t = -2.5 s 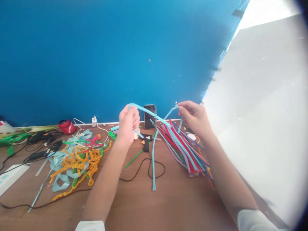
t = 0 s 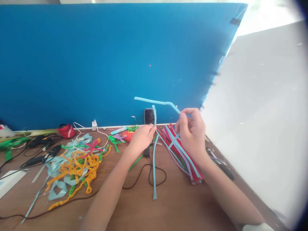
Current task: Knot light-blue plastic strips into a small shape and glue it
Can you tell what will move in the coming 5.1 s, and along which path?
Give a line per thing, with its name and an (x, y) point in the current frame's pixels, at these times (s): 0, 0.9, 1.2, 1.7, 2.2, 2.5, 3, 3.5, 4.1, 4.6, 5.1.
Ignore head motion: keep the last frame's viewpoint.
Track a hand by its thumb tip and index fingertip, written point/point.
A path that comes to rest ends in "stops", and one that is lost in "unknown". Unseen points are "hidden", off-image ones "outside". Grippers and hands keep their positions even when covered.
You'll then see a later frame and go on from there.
light-blue strip: (174, 107) (160, 123) (159, 124) (160, 124) (159, 124) (160, 121) (158, 122) (159, 123) (160, 122) (158, 122) (159, 131)
left hand: (156, 126)/(156, 135) (158, 125)/(157, 134) (158, 125)/(158, 131) (159, 129)/(160, 130) (160, 125)/(158, 130) (160, 122)/(156, 129) (159, 120)/(154, 128) (159, 120)/(155, 127) (158, 121)/(155, 130) (158, 120)/(155, 127) (159, 131)/(157, 136)
right hand: (181, 114)/(180, 117) (161, 127)/(159, 128) (160, 127)/(159, 129) (161, 126)/(160, 128) (160, 126)/(160, 129) (161, 126)/(159, 128) (161, 128)/(159, 128) (159, 126)/(159, 126) (158, 125)/(160, 132) (158, 125)/(158, 131) (158, 131)/(162, 135)

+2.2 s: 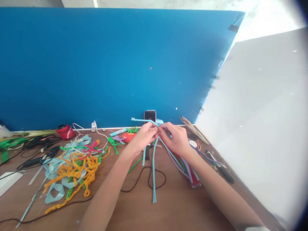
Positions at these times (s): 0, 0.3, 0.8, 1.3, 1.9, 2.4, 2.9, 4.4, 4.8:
light-blue strip: (159, 126) (160, 124) (158, 124) (159, 125) (160, 124) (158, 124) (160, 133) (160, 130) (162, 130)
left hand: (160, 127)/(158, 132) (161, 124)/(157, 131) (159, 122)/(154, 131) (159, 122)/(156, 129) (158, 123)/(155, 132) (159, 122)/(155, 129) (160, 133)/(157, 138) (157, 127)/(157, 130) (158, 126)/(159, 127)
right hand: (161, 129)/(160, 131) (161, 128)/(159, 131) (161, 130)/(159, 130) (160, 128)/(159, 128) (158, 127)/(160, 134) (158, 128)/(158, 133) (158, 133)/(162, 137) (163, 134)/(158, 134) (159, 138)/(163, 146)

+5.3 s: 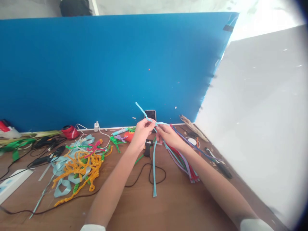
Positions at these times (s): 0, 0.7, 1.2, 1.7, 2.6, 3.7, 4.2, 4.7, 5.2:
light-blue strip: (154, 122) (152, 129) (155, 128) (151, 121) (157, 122) (158, 123) (158, 123) (161, 124) (161, 125)
left hand: (157, 122)/(155, 123) (155, 131)/(152, 132) (158, 131)/(156, 134) (154, 121)/(153, 123) (159, 126)/(159, 125) (162, 124)/(159, 123) (160, 123)/(158, 125) (163, 124)/(162, 124) (160, 127)/(162, 128)
right hand: (154, 127)/(153, 129) (163, 121)/(166, 125) (166, 120)/(164, 121) (165, 123)/(160, 124) (158, 127)/(159, 132) (159, 127)/(159, 129) (161, 125)/(161, 128) (164, 122)/(166, 127) (163, 124)/(166, 129)

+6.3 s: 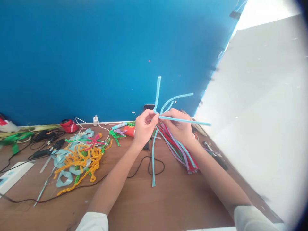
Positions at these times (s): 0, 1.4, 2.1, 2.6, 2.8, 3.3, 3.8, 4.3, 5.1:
left hand: (160, 114)/(157, 118) (162, 124)/(166, 122) (161, 123)/(166, 122) (159, 123)/(165, 120) (161, 125)/(167, 121) (158, 122)/(163, 118) (160, 120)/(162, 119) (158, 115)/(159, 115) (159, 116)/(160, 117)
right hand: (161, 119)/(160, 120) (164, 115)/(164, 114) (164, 117)/(164, 120) (163, 120)/(158, 117) (165, 120)/(160, 118) (163, 117)/(159, 118) (164, 117)/(160, 119) (163, 117)/(161, 115) (162, 115)/(164, 117)

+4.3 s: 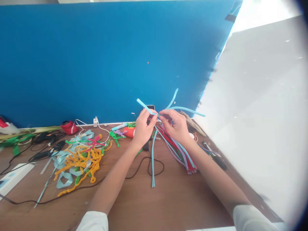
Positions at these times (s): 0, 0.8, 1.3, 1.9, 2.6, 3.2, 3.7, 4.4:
light-blue strip: (157, 116) (158, 116) (157, 117) (160, 117) (159, 118) (159, 120) (164, 117) (160, 118)
left hand: (157, 116)/(157, 116) (158, 117)/(158, 118) (157, 117)/(155, 118) (159, 117)/(159, 119) (160, 117)/(158, 120) (162, 118)/(161, 131) (164, 120)/(164, 120) (160, 116)/(160, 118)
right hand: (161, 118)/(159, 115) (161, 116)/(162, 118) (159, 117)/(161, 117) (162, 116)/(164, 115) (159, 117)/(160, 119) (160, 117)/(164, 122) (166, 112)/(168, 117) (162, 121)/(165, 126)

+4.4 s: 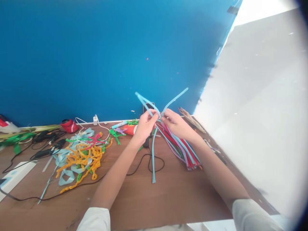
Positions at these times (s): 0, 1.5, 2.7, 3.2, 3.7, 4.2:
light-blue strip: (160, 116) (163, 114) (157, 111) (154, 113) (150, 114) (142, 109)
light-blue strip: (162, 115) (164, 113) (158, 112) (155, 113) (152, 114) (143, 108)
left hand: (161, 113)/(160, 115) (163, 117)/(165, 113) (160, 114)/(159, 115) (156, 111)/(155, 115) (151, 114)/(150, 115) (142, 108)/(141, 109)
right hand: (162, 118)/(165, 123) (164, 115)/(164, 119) (159, 118)/(159, 114) (159, 118)/(155, 115) (159, 121)/(153, 120) (165, 118)/(158, 116)

